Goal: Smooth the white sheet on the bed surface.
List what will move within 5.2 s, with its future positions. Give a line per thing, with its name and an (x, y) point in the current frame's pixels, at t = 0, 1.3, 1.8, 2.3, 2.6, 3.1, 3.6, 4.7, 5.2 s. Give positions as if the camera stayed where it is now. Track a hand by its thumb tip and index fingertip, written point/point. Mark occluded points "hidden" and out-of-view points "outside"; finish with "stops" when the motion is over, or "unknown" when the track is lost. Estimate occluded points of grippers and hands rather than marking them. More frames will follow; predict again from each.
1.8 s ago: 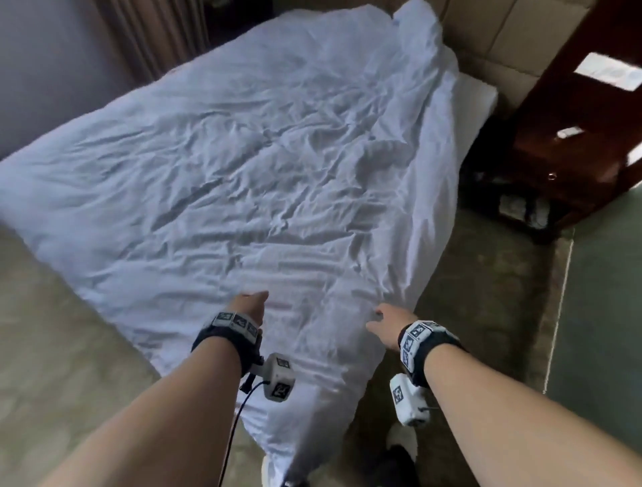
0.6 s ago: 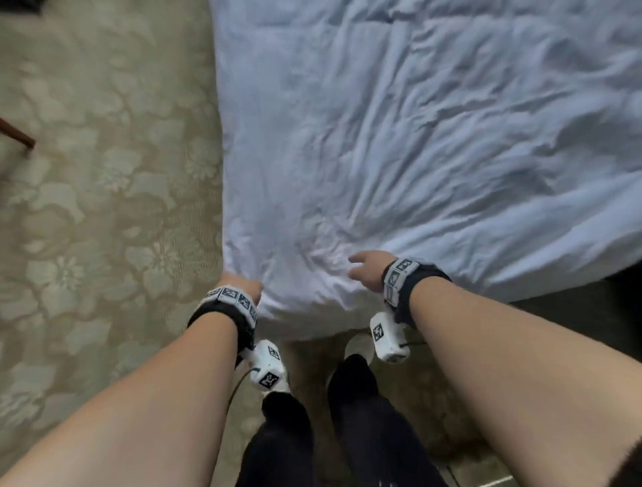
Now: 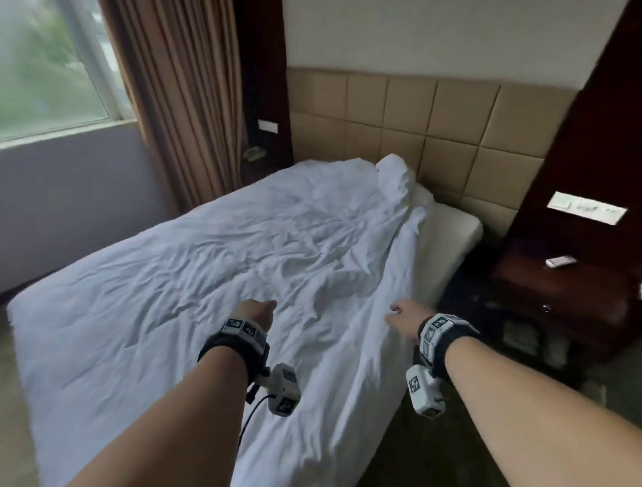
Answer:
white duvet sheet: (236, 296) (236, 296) (236, 296) (236, 296) (236, 296) (368, 190) (396, 169) (424, 193) (437, 204)
left hand: (274, 300)/(270, 317) (450, 187)/(447, 192) (439, 186)/(437, 190) (425, 188)/(422, 192) (429, 204)/(413, 206) (421, 210)/(418, 214) (443, 200)/(446, 204) (464, 247)/(460, 258) (480, 247)/(480, 253)
right hand: (385, 318)/(390, 313) (503, 193)/(506, 200) (484, 191)/(485, 195) (447, 189)/(449, 196) (432, 194)/(438, 203) (423, 190)/(425, 203) (460, 181)/(463, 186) (510, 180)/(508, 175) (506, 181)/(499, 177)

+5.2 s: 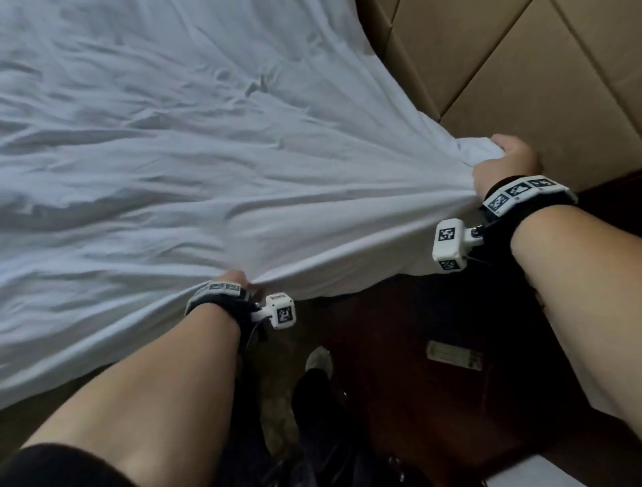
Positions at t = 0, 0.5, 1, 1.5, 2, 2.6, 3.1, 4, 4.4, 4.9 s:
white duvet sheet: (201, 151) (193, 79) (193, 79) (193, 79) (346, 33) (126, 109) stops
left hand: (268, 285)/(261, 295) (292, 216)/(285, 236) (339, 95)/(312, 79) (349, 22)/outside (390, 25)/(395, 4) (392, 74)/(387, 76) (192, 55)/(190, 70) outside outside outside
right hand: (489, 165)/(494, 138) (460, 194)/(479, 181) (449, 144)/(459, 149) (401, 87)/(414, 94) (429, 106)/(433, 113) (408, 156)/(414, 150) (308, 63)/(336, 71) outside outside outside

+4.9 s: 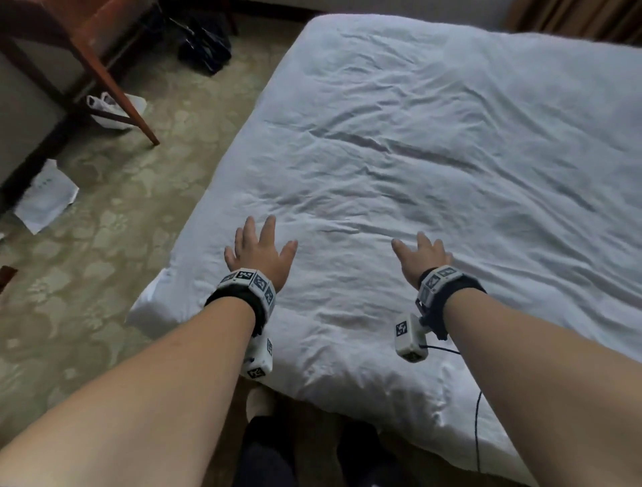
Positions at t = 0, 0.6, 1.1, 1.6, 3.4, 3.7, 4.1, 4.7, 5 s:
white duvet sheet: (421, 181) (333, 245) (302, 260) (257, 271) (204, 322) (165, 250) (183, 153) (272, 140) (290, 96)
left hand: (292, 239)/(271, 217) (315, 243)/(313, 213) (247, 294)/(251, 257) (205, 327)/(224, 277) (194, 332)/(228, 296) (155, 297)/(160, 300) (126, 244)/(135, 246) (146, 238)/(162, 242) (181, 184)/(185, 190)
right hand: (394, 238)/(420, 232) (352, 249)/(385, 241) (301, 318)/(336, 319) (257, 335)/(286, 352) (140, 379)/(143, 381) (111, 305)/(132, 297) (73, 234)/(99, 230) (185, 275)/(190, 293) (205, 229)/(217, 245)

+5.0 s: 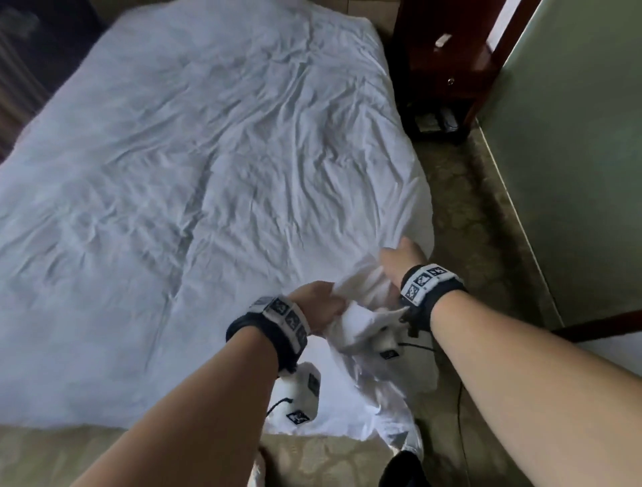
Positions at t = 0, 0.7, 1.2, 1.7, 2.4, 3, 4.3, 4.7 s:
white duvet sheet: (231, 191) (217, 257) (229, 278) (226, 321) (225, 365) (238, 386) (227, 109) (227, 109)
left hand: (345, 305)/(343, 313) (247, 334)/(213, 326) (237, 336)/(229, 351) (218, 364)/(197, 387) (191, 395)/(182, 414) (191, 430)/(178, 455) (190, 441)/(176, 450) (198, 280)/(196, 285)
right hand: (385, 249)/(389, 245) (346, 354)/(362, 359) (346, 349)/(370, 352) (359, 407)/(375, 429) (357, 422)/(388, 434) outside (374, 441)/(369, 447) (477, 314)/(465, 325)

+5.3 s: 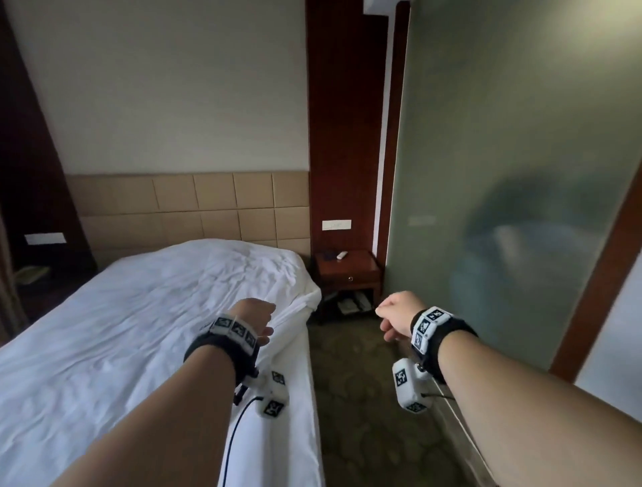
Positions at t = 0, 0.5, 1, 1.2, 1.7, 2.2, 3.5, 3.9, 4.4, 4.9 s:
white duvet sheet: (150, 321) (150, 321) (150, 321) (150, 321) (150, 321) (150, 321) (269, 293) (267, 253) (249, 237) (215, 245)
left hand: (273, 311)/(274, 314) (329, 294)/(329, 298) (340, 248)/(339, 251) (328, 254)/(329, 254) (306, 248)/(309, 247) (289, 257)/(289, 259) (300, 299)/(300, 300) (299, 267)/(300, 269) (265, 250)/(266, 249) (219, 248)/(215, 257)
right hand: (379, 310)/(378, 314) (415, 304)/(413, 307) (400, 256)/(398, 259) (382, 254)/(381, 257) (347, 239)/(347, 241) (327, 246)/(326, 247) (302, 287)/(312, 300) (299, 252)/(302, 257) (283, 239)/(285, 242) (227, 227)/(222, 223)

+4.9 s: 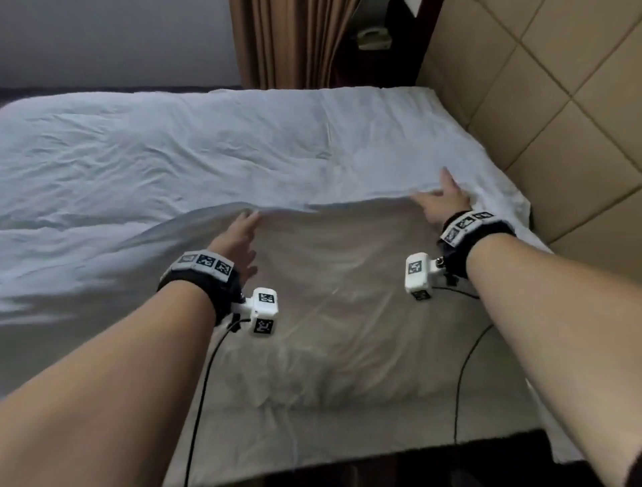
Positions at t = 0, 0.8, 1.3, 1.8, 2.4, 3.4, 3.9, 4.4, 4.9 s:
white duvet sheet: (291, 201) (338, 218) (341, 212) (351, 248) (366, 277) (371, 251) (367, 245) (399, 243) (375, 255)
left hand: (263, 219)/(260, 221) (408, 282)/(388, 270) (436, 263)/(423, 253) (380, 328)/(358, 331) (356, 381)/(333, 383) (441, 272)/(424, 252) (411, 246)/(401, 221) (448, 275)/(422, 280) (423, 261)/(409, 234)
right hand: (415, 195)/(447, 172) (524, 283)/(570, 252) (551, 181)/(546, 196) (521, 280)/(546, 289) (577, 312)/(586, 324) (485, 247)/(493, 231) (490, 231)/(500, 202) (523, 248)/(545, 252) (483, 236)/(489, 213)

